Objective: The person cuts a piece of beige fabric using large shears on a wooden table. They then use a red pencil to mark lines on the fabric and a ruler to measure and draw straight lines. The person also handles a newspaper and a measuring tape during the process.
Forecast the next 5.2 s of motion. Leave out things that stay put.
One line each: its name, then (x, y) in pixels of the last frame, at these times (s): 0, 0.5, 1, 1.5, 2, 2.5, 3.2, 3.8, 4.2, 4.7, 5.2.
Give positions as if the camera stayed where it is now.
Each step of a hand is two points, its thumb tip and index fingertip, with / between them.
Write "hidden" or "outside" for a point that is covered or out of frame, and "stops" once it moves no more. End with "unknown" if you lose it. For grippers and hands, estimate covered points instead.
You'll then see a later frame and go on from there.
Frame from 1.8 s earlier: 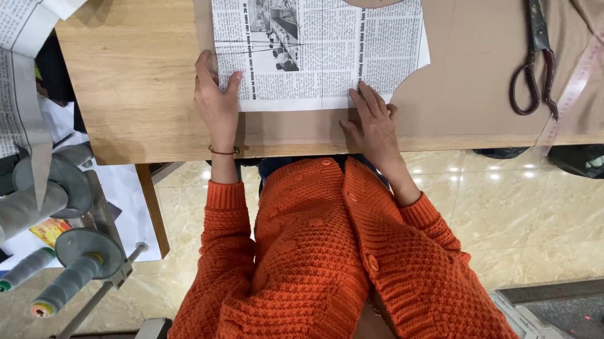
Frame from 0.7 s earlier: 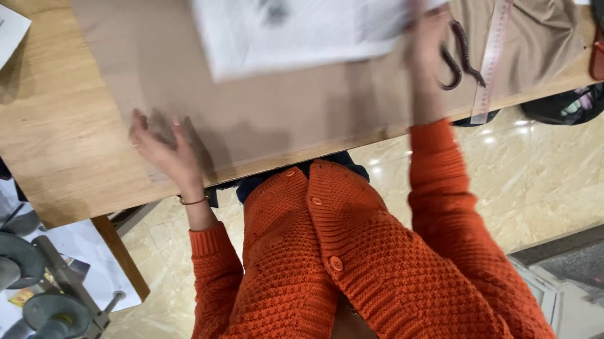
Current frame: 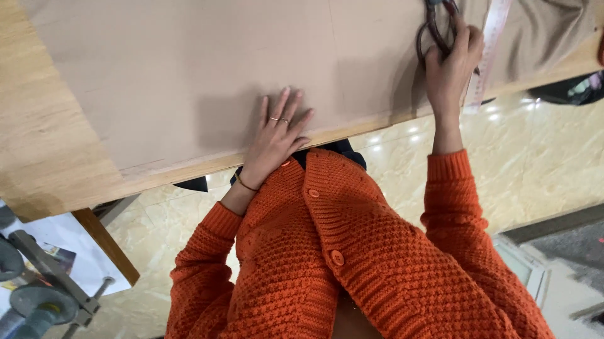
large tailor's shears: (438, 21) (417, 127) (367, 197) (358, 176) (357, 171) (362, 169) (350, 134) (352, 126) (350, 123) (350, 120) (347, 108)
beige fabric piece: (208, 75) (208, 75) (226, 87) (210, 86) (208, 82) (205, 76) (199, 54) (178, 36) stops
left hand: (312, 139)/(313, 108) (320, 127)/(324, 122) (337, 138)/(336, 120) (328, 131)/(328, 122) (328, 126)/(330, 124) (331, 129)/(328, 127) (328, 126)/(331, 123) (247, 71)/(228, 37) (160, 97)/(117, 73) (107, 108)/(74, 99) (296, 29)/outside
right hand: (439, 53)/(455, 12) (410, 153)/(410, 144) (385, 218)/(354, 195) (360, 195)/(346, 171) (356, 184)/(346, 186) (366, 179)/(349, 188) (346, 141)/(346, 159) (352, 133)/(340, 147) (352, 130)/(340, 144) (354, 130)/(342, 122) (348, 121)/(336, 112)

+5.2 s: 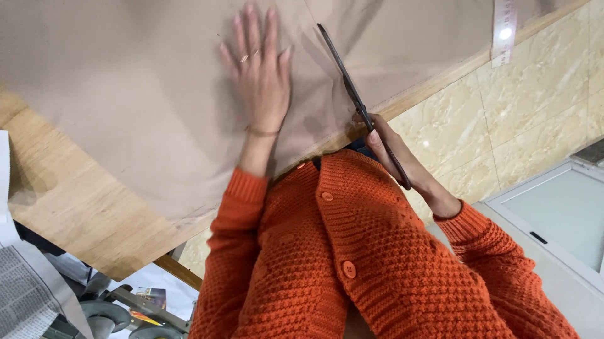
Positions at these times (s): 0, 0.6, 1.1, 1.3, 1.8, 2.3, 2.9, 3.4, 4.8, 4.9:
large tailor's shears: (364, 113) (353, 88) (347, 71) (337, 51) (328, 31) outside outside outside outside outside
beige fabric piece: (184, 94) (172, 67) (162, 56) (148, 48) (140, 37) (130, 35) (120, 30) (117, 39) (125, 43) (124, 41)
left hand: (289, 45)/(269, 13) (293, 32)/outside (295, 30)/outside (298, 29)/outside (299, 35)/outside (302, 35)/outside (304, 31)/outside outside outside outside
right hand: (369, 134)/(354, 119) (357, 105)/(347, 106) (346, 86)/(346, 101) (336, 69)/(335, 76) (322, 44)/(321, 66) outside/(310, 35) outside outside outside outside

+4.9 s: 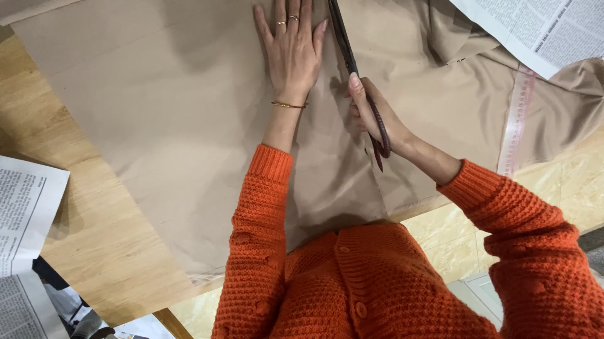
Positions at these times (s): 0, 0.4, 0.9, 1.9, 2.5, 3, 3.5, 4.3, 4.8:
large tailor's shears: (352, 68) (351, 66) (351, 65) outside outside outside outside outside outside
beige fabric piece: (198, 122) (197, 123) (196, 124) (226, 154) (222, 139) (218, 144) (220, 148) stops
left hand: (328, 22)/outside (328, 22)/outside (329, 21)/outside (331, 12)/outside (310, 11)/(317, 4) (310, 7)/(316, 2) (309, 10)/outside (309, 10)/outside (315, 7)/outside
right hand: (351, 75)/(351, 100) (350, 70)/(361, 97) (349, 70)/(361, 96) outside outside outside outside outside outside

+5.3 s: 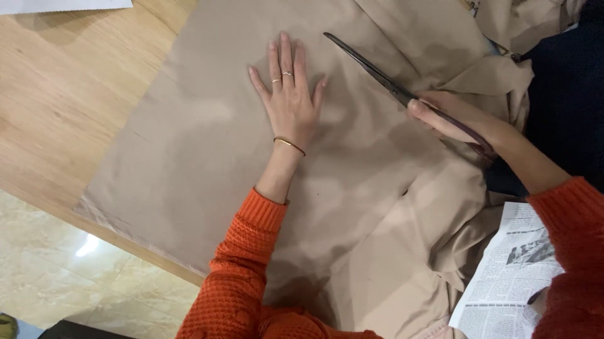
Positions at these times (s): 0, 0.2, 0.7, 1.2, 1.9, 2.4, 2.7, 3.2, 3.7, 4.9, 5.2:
large tailor's shears: (404, 96) (377, 74) (339, 58) (322, 40) (284, 19) (286, 18) (286, 17) (353, 15) (212, 125) stops
beige fabric piece: (260, 155) (252, 151) (247, 152) (244, 152) (244, 154) (242, 155) (241, 156) (247, 160) (252, 152) (172, 159) (176, 163)
left hand: (324, 76)/(298, 43) (325, 74)/(299, 43) (327, 72)/(292, 39) (329, 71)/(289, 39) (328, 69)/(288, 37) (329, 72)/(288, 38) (328, 72)/(288, 39) (328, 76)/(295, 41) (336, 70)/(310, 32) outside outside
right hand: (409, 101)/(415, 123) (390, 92)/(407, 108) (379, 70)/(369, 94) (348, 57)/(379, 79) (318, 29)/(346, 59) (310, 27)/(346, 50) (306, 25)/(344, 46) (358, 26)/outside (339, 143)/(362, 113) (233, 192)/(246, 159) (234, 193)/(247, 158)

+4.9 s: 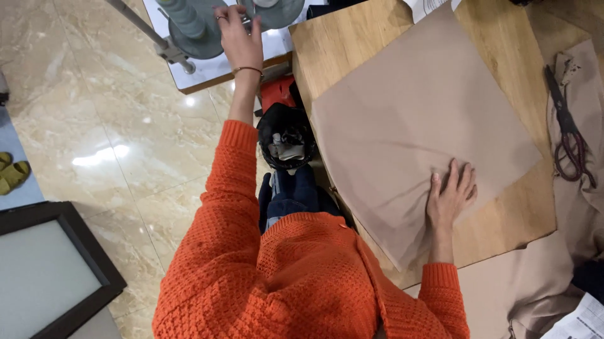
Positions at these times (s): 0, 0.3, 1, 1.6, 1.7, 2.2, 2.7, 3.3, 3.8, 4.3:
beige fabric piece: (425, 132) (425, 134) (444, 136) stops
red pencil: hidden hidden outside (420, 159) (440, 174) (539, 235) (471, 141) (491, 156) (486, 176) (485, 159)
left hand: (256, 14)/(244, 13) (251, 7)/(238, 7) (230, 15)/(218, 13) (382, 151)/(385, 149) (406, 161)/(407, 159) (394, 152)/(388, 155) (436, 128)/(437, 125) (436, 126)/(432, 128) (436, 126)/(429, 130) (444, 119)/(425, 141)
right hand: (436, 174)/(455, 160) (438, 174)/(456, 160) (405, 151)/(424, 133) (419, 148)/(415, 134) (428, 155)/(416, 155) (535, 227)/(527, 222) (471, 136)/(467, 140) (490, 150)/(487, 156) (486, 174)/(483, 175) (486, 155)/(482, 159)

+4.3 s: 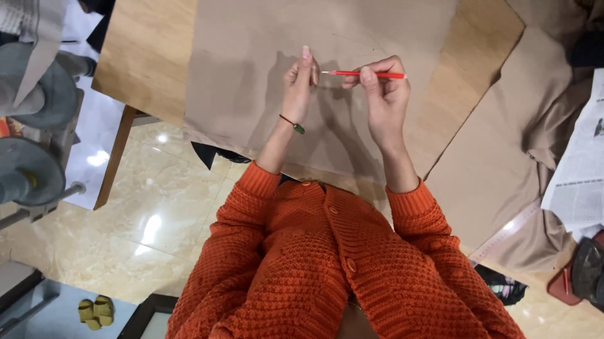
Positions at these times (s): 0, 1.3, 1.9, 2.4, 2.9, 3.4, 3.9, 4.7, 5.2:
beige fabric piece: (316, 80) (316, 80) (316, 80) (316, 80) (316, 80) (328, 67) (359, 56) (356, 62) (363, 120)
red pencil: (366, 73) (367, 92) (356, 92) (43, 179) (30, 164) (30, 164) (30, 164) hidden hidden
left hand: (305, 49)/(310, 84) (324, 73)/(335, 93) (319, 91)/(322, 93) (72, 210)/(80, 206) (53, 197)/(43, 192) (218, 123)/(193, 120) (205, 37)/(206, 34) (290, 16)/outside (253, 57)/(218, 31)
right hand: (364, 69)/(366, 73) (359, 84)/(363, 88) (357, 87)/(355, 87) (355, 105)/(359, 90) (350, 116)/(359, 97) (382, 175)/(378, 167) (460, 105)/(458, 95) (403, 83)/(428, 55) (407, 157)/(429, 135)

